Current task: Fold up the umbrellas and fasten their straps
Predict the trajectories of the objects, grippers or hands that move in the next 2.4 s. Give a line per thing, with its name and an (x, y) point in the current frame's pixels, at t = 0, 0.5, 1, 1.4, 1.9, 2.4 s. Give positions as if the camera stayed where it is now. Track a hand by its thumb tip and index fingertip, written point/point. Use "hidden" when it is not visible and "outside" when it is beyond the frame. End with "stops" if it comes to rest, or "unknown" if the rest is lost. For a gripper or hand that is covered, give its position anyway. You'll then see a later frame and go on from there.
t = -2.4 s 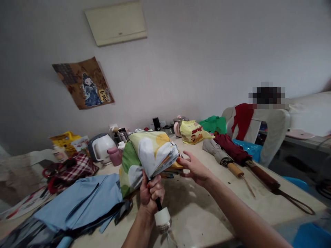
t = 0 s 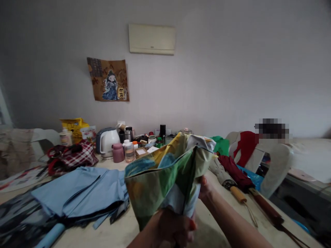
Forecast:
green, yellow and white patterned umbrella: (173, 178) (174, 173) (182, 163) stops
left hand: (193, 223)/(184, 220) (181, 194)/(193, 200) (172, 185)/(161, 176) (186, 186)/(167, 166) (164, 170)/(163, 172) (154, 170)/(153, 171)
right hand: (195, 175)/(182, 181) (179, 164)/(178, 156) (184, 159)/(194, 151) (183, 161)/(192, 152) (189, 160)/(194, 158) (189, 162)/(194, 162)

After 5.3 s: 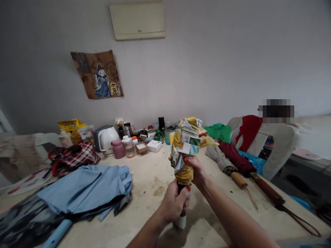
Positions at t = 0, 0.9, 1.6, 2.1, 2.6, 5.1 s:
green, yellow and white patterned umbrella: (185, 158) (174, 162) (174, 170) (173, 172) (174, 174) (175, 157)
left hand: (191, 185)/(189, 189) (185, 180)/(180, 163) (184, 183)/(180, 172) (181, 179)/(176, 173) (181, 181)/(178, 173) (181, 167)/(177, 161)
right hand: (185, 159)/(178, 151) (166, 182)/(169, 162) (179, 186)/(181, 153) (203, 167)/(204, 157) (169, 173)/(171, 155) (173, 142)/(175, 135)

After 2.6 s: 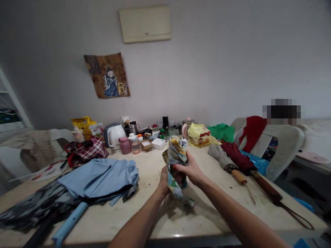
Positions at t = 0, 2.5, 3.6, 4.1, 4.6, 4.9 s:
green, yellow and white patterned umbrella: (177, 167) (178, 152) (172, 155) (177, 163) (179, 156) (173, 155)
left hand: (183, 173)/(180, 166) (184, 161)/(180, 156) (177, 164)/(177, 162) (175, 173)/(185, 171) (185, 169)/(183, 162) (179, 164)/(176, 158)
right hand: (173, 165)/(175, 150) (176, 138)/(179, 132) (182, 149)/(186, 152) (186, 162)/(177, 154) (177, 156)/(175, 149) (176, 154)/(179, 155)

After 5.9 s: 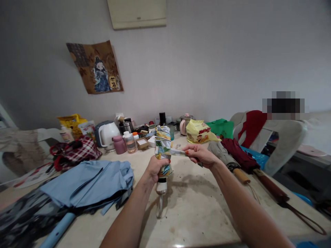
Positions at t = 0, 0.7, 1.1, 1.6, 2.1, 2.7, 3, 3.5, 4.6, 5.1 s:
green, yellow and white patterned umbrella: (163, 154) (162, 155) (169, 160) (180, 157) (167, 157) (165, 158) (164, 160) (164, 162) (175, 160) (212, 149)
left hand: (170, 162)/(168, 158) (168, 162)/(167, 157) (172, 171)/(178, 166) (184, 170)/(186, 163) (174, 165)/(174, 161) (167, 172)/(176, 167) (162, 177)/(171, 176) (159, 183)/(170, 181) (185, 169)/(181, 158) (185, 167)/(178, 158)
right hand: (184, 153)/(183, 153) (185, 150)/(189, 151) (183, 155)/(184, 153) (179, 158)/(177, 153) (180, 154)/(181, 156) (180, 154)/(179, 154) (176, 158)/(179, 156) (175, 158)/(179, 159) (170, 158)/(173, 157) (204, 145)/(205, 145)

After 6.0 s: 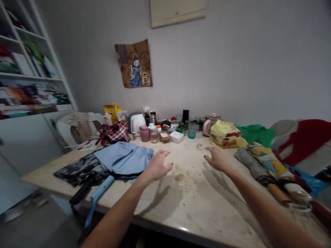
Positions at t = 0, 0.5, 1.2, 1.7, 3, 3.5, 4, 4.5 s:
light blue umbrella with black lining: (124, 160) (124, 161) (215, 126) (181, 112) (196, 103) (202, 111) (205, 98) (195, 96)
left hand: (172, 165)/(173, 154) (112, 186)/(109, 187) (202, 152)/(195, 151) (174, 138)/(178, 141) (195, 147)/(189, 140) (192, 139)/(196, 149) (201, 148)/(193, 150) (197, 135)/(192, 143)
right hand: (206, 155)/(205, 149) (203, 159)/(203, 154) (209, 145)/(209, 142) (204, 134)/(202, 143) (189, 122)/(187, 126) (193, 122)/(186, 131) (191, 126)/(191, 132) (193, 124)/(195, 125)

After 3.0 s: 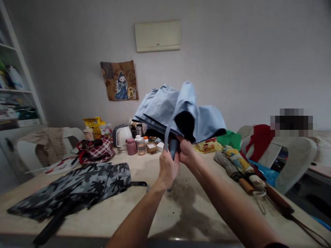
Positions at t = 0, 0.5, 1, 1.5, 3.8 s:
light blue umbrella with black lining: (177, 116) (182, 122) (183, 112) (176, 110) outside
left hand: (179, 153)/(174, 147) (175, 146)/(179, 154) (182, 153)/(177, 156) (179, 142)/(176, 150) (181, 116)/(176, 131)
right hand: (173, 132)/(172, 136) (175, 131)/(171, 140) (174, 135)/(174, 140) (176, 134)/(177, 134) (177, 31)/(172, 36)

